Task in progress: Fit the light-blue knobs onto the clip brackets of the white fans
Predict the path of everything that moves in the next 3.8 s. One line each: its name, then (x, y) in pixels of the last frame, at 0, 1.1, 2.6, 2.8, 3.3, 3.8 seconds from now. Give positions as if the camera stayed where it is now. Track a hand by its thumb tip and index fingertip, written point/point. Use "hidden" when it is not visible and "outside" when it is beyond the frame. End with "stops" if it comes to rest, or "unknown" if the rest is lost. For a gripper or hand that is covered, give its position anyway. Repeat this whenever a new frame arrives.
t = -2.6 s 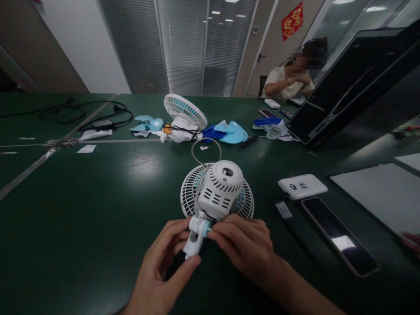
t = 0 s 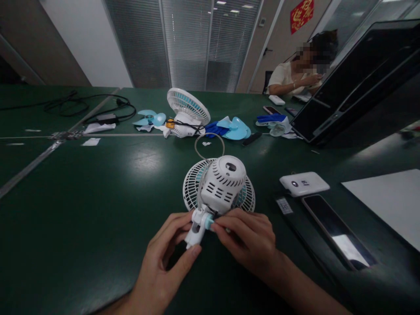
right hand: (217, 227)/(216, 229) (224, 228)/(216, 224) (220, 240)/(215, 236) (224, 232)/(218, 227) (224, 232)/(216, 227) (224, 229)/(217, 223)

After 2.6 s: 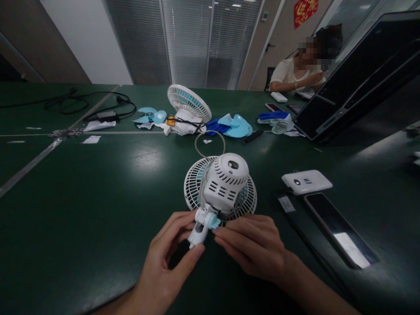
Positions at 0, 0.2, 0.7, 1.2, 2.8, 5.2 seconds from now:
right hand: (222, 238)/(217, 234) (226, 230)/(219, 225) (226, 230)/(218, 225) (226, 227)/(219, 221) (225, 228)/(218, 225) (217, 233)/(202, 226)

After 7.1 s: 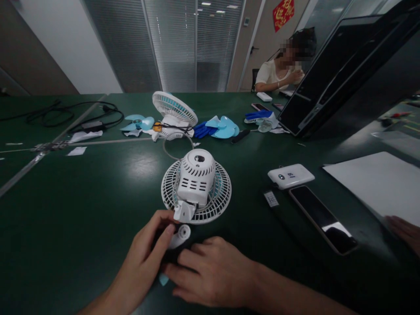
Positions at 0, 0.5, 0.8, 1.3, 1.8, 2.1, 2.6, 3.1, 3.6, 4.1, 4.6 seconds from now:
white clip bracket: (179, 236) (173, 238) (165, 244) (175, 241) (186, 237) (186, 227) (180, 227) (179, 225) (171, 222) (163, 215) (165, 209)
light-blue knob with screw: (163, 278) (156, 298) (175, 277) (208, 240) (206, 231) (203, 220) (196, 217) (193, 217) (191, 215) (186, 212) (190, 213)
left hand: (175, 225)/(180, 220) (175, 244)/(179, 236) (174, 243)/(170, 229) (185, 232)/(176, 218) (182, 227)/(180, 220) (181, 227)/(178, 214) (180, 240)/(176, 214) (185, 242)/(183, 215) (189, 240)/(184, 214) stops
right hand: (175, 296)/(168, 269) outside/(160, 290) (171, 299)/(172, 297) (210, 245)/(206, 234) (208, 237)/(201, 225) (206, 226)/(197, 215) (203, 225)/(193, 212) (202, 224)/(190, 214) (194, 222)/(189, 208) (207, 231)/(192, 215) (196, 216)/(197, 215)

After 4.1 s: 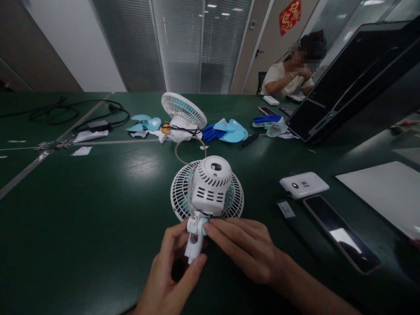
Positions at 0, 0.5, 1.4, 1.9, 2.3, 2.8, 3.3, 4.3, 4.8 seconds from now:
right hand: (227, 247)/(210, 229) (212, 228)/(213, 227) (214, 229)/(213, 230) (217, 228)/(213, 224) (221, 232)/(212, 224) (211, 229)/(212, 238) (210, 230)/(211, 234) (213, 230)/(214, 231) (218, 231)/(213, 226)

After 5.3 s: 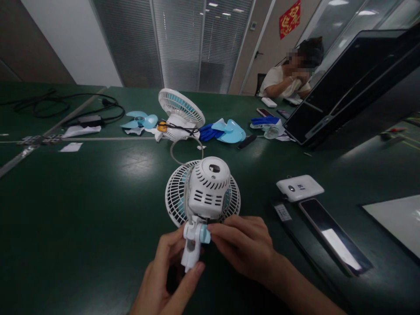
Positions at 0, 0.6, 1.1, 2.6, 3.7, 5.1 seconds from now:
right hand: (218, 236)/(210, 230) (218, 239)/(210, 231) (213, 247)/(211, 242) (214, 242)/(206, 235) (211, 237)/(211, 238) (227, 236)/(212, 232)

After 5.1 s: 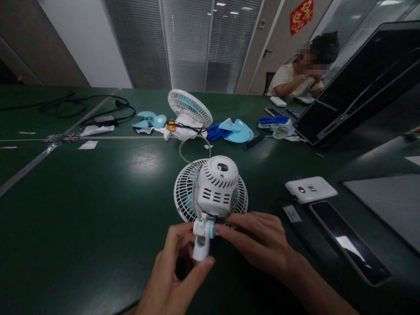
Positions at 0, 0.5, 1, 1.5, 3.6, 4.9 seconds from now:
white fan head with grille: (213, 188) (213, 188) (213, 188) (213, 189) hidden (168, 173)
white clip bracket: (201, 240) (201, 240) (200, 239) (201, 238) hidden (144, 208)
light-blue knob with screw: (212, 229) (211, 228) (212, 229) (210, 230) hidden (154, 215)
right hand: (235, 233)/(220, 228) (231, 236)/(217, 232) (221, 236)/(217, 231) (233, 241)/(216, 231) (202, 263)/(211, 270) (192, 267)/(185, 240)

